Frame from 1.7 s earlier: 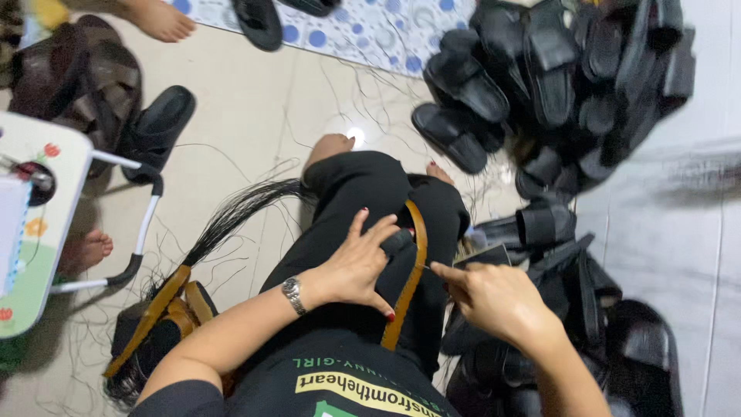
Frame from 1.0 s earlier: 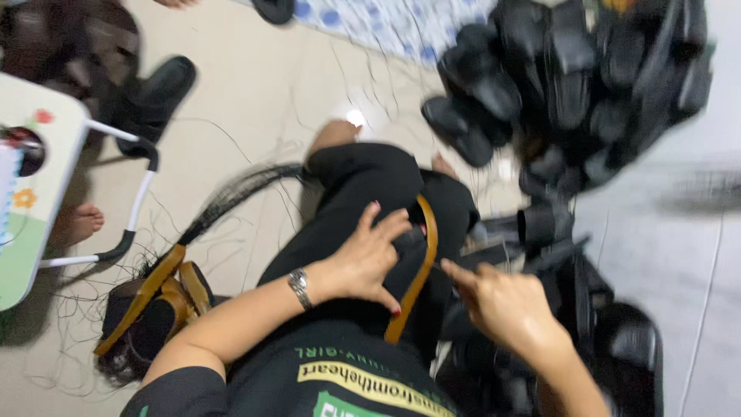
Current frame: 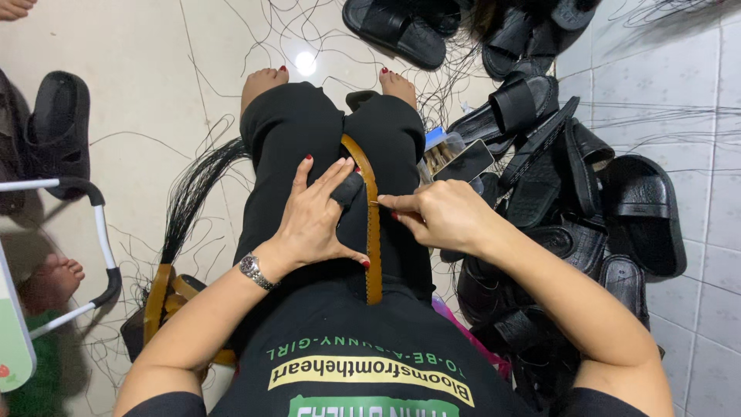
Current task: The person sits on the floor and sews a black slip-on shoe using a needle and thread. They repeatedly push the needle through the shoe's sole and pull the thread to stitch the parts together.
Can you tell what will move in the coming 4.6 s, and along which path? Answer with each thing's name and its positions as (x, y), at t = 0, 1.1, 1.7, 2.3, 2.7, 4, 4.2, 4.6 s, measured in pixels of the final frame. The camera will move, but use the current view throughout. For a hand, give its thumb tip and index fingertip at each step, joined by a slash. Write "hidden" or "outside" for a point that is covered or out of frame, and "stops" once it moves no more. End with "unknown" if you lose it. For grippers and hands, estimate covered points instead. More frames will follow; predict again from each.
wooden-handled sewing awl: (408, 208) (416, 215) (419, 209) (419, 215) (419, 218) (432, 233) (431, 223) (427, 220)
black sewing thread: hidden (328, 262) (323, 253) (320, 246) (323, 256) (287, 235) (388, 211) (296, 234)
left hand: (374, 260)/(345, 201) (320, 273)/(322, 264) (336, 248)/(333, 252) (316, 260)/(317, 254) (322, 264)/(325, 262) (263, 245)/(252, 226) (274, 242)/(264, 224) (287, 250)/(276, 228)
right hand: (403, 216)/(387, 203) (341, 255)/(344, 247) (402, 222)/(393, 213) (395, 226)/(371, 206) (329, 253)/(325, 248) (395, 238)/(405, 203) (407, 238)/(400, 223) (421, 220)/(415, 195)

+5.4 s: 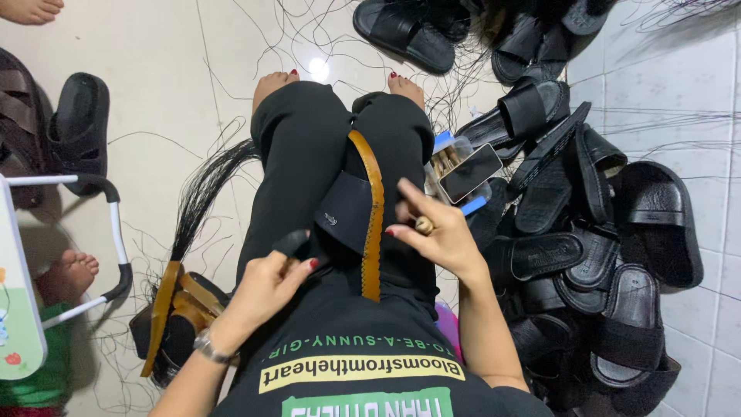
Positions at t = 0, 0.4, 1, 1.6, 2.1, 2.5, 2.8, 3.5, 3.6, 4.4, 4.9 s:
black slip-on sandal with tan sole: (359, 213) (359, 213) (359, 213) (359, 213) (361, 211) (363, 212) (363, 214) (366, 217) (364, 212) (348, 198) (360, 210)
wooden-handled sewing awl: (424, 225) (455, 183) (429, 180) (422, 211) (415, 203) (413, 202) hidden hidden hidden (412, 197) (427, 206)
black sewing thread: (368, 207) (407, 195) (389, 200) hidden hidden hidden hidden hidden hidden (324, 255) (319, 236)
left hand: (311, 269)/(301, 268) (319, 260)/(326, 242) (311, 311)/(276, 324) (261, 222)/(222, 168) (364, 269)/(360, 172) (368, 264)/(364, 178) (373, 259)/(365, 173) (373, 263)/(366, 172) (366, 264)/(351, 185) (315, 257)/(316, 256) (346, 240)/(344, 231)
right hand: (394, 225)/(399, 189) (434, 177)/(433, 186) (399, 171)/(407, 184) (420, 225)/(396, 196) (409, 209)/(391, 198) (414, 209)/(397, 197) (406, 205)/(398, 196) (404, 204)/(396, 203) (396, 203)/(385, 197) (338, 235)/(333, 228) (400, 206)/(395, 204)

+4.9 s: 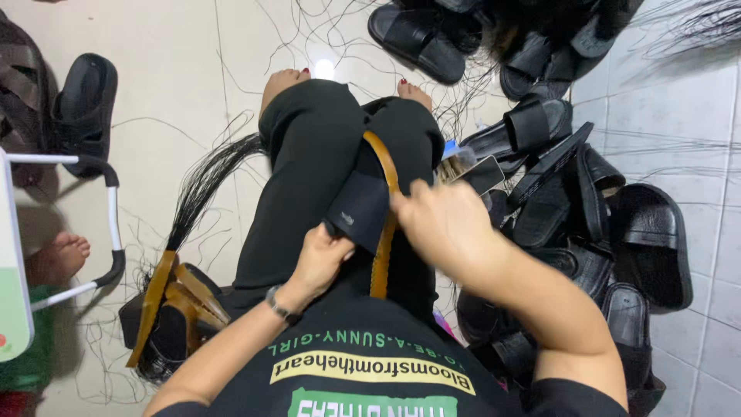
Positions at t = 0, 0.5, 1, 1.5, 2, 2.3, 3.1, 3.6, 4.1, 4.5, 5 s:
wooden-handled sewing awl: (445, 211) (459, 221) (429, 218) (414, 214) (435, 212) (448, 210) (429, 213) (440, 207) (433, 200) (433, 203) (429, 207)
black sewing thread: (332, 234) (327, 217) (306, 218) (315, 216) (419, 199) (402, 210) hidden hidden hidden hidden hidden
left hand: (353, 241)/(352, 231) (323, 236)/(318, 219) (285, 224)/(287, 206) (285, 228)/(291, 211) (293, 240)/(298, 224) (303, 258)/(282, 278) (323, 291)/(294, 315) (312, 226)/(274, 156) (372, 265)/(370, 174) (378, 263)/(380, 171) (384, 261)/(370, 188)
right hand: (415, 210)/(409, 207) (485, 255)/(461, 224) (402, 226)/(408, 221) (420, 213)/(417, 191) (594, 202)/(608, 182) (412, 216)/(412, 210) (390, 209)/(395, 209) (432, 225)/(409, 195) (431, 212)/(408, 199) (438, 210)/(412, 199) (420, 212)/(398, 196)

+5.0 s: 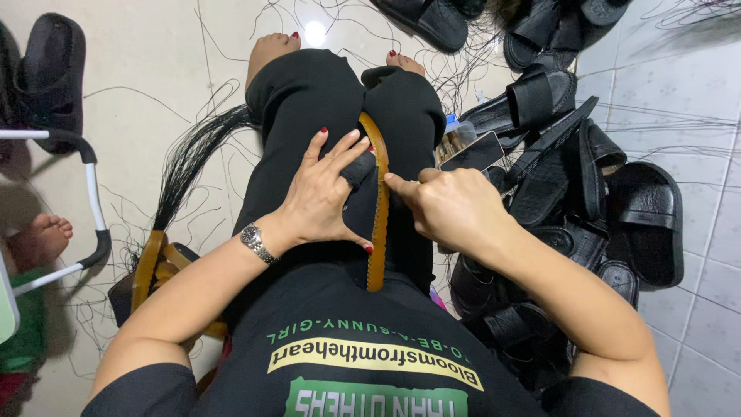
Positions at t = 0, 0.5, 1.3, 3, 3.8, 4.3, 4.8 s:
black slip-on sandal with tan sole: (369, 202) (370, 206) (363, 192) (358, 194) (358, 194) (365, 195) (343, 182)
wooden-handled sewing awl: (424, 196) (419, 199) (419, 182) (735, 219) (451, 176) (390, 140) (371, 145)
left hand: (377, 248)/(362, 172) (295, 239)/(290, 227) (355, 226)/(351, 212) (164, 235)/(149, 225) (319, 264)/(296, 283) (215, 239)/(195, 236) (297, 275)/(292, 271)
right hand: (416, 200)/(392, 181) (410, 206)/(403, 172) (407, 188)/(403, 183) (693, 200)/outside (413, 171)/(418, 175) (377, 133)/(380, 90) (360, 143)/(360, 98)

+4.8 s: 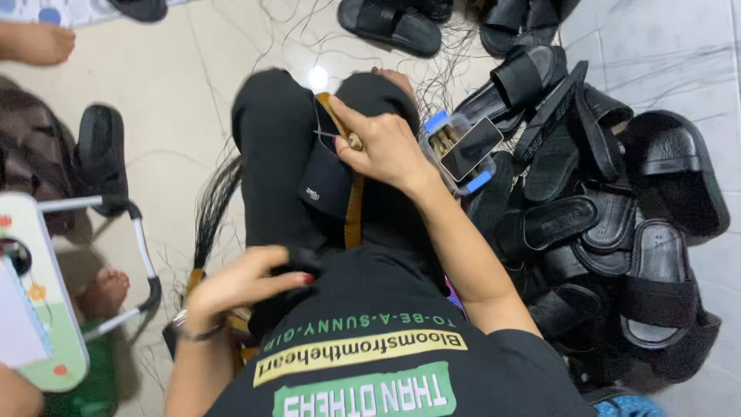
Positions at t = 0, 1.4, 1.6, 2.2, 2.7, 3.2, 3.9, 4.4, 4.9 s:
black slip-on sandal with tan sole: (338, 183) (352, 177) (352, 177) (360, 172) (361, 174) (356, 170) (353, 153) (354, 162) (352, 169)
wooden-handled sewing awl: (351, 140) (446, 183) (414, 183) (412, 184) (402, 189) (387, 179) (377, 198) (412, 211) (418, 186)
black sewing thread: hidden hidden hidden hidden hidden hidden (352, 153) (360, 171) (386, 180)
right hand: (341, 141)/(332, 102) (444, 189)/(423, 164) (407, 199)/(383, 170) (416, 206)/(385, 169) (394, 196)/(397, 179) (378, 185)/(378, 171) (368, 197)/(376, 182) (416, 228)/(408, 195) (406, 179)/(406, 174)

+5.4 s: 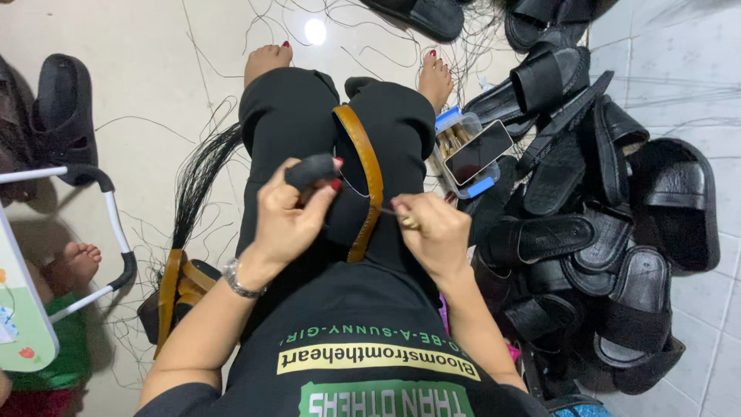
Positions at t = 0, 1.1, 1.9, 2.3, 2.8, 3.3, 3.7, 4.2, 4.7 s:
wooden-handled sewing awl: (406, 219) (406, 237) (419, 218) (418, 216) (417, 214) (401, 214) (387, 215) (380, 223) (378, 229)
black sewing thread: (386, 210) (349, 203) (306, 146) hidden hidden hidden (328, 174) (354, 189) (352, 193)
left hand: (327, 181)/(333, 166) (321, 208)/(288, 226) (275, 120)/(258, 72) (365, 179)/(362, 144) (379, 177)/(341, 138) (379, 172)/(371, 134) (303, 170)/(283, 169) (345, 181)/(347, 185) (334, 189)/(324, 195)
right hand: (406, 205)/(401, 198) (391, 228)/(393, 198) (407, 228)/(387, 198) (418, 231)/(386, 196) (410, 231)/(390, 191) (393, 216)/(382, 193) (385, 225)/(389, 204) (375, 230)/(378, 212) (371, 233)/(375, 213)

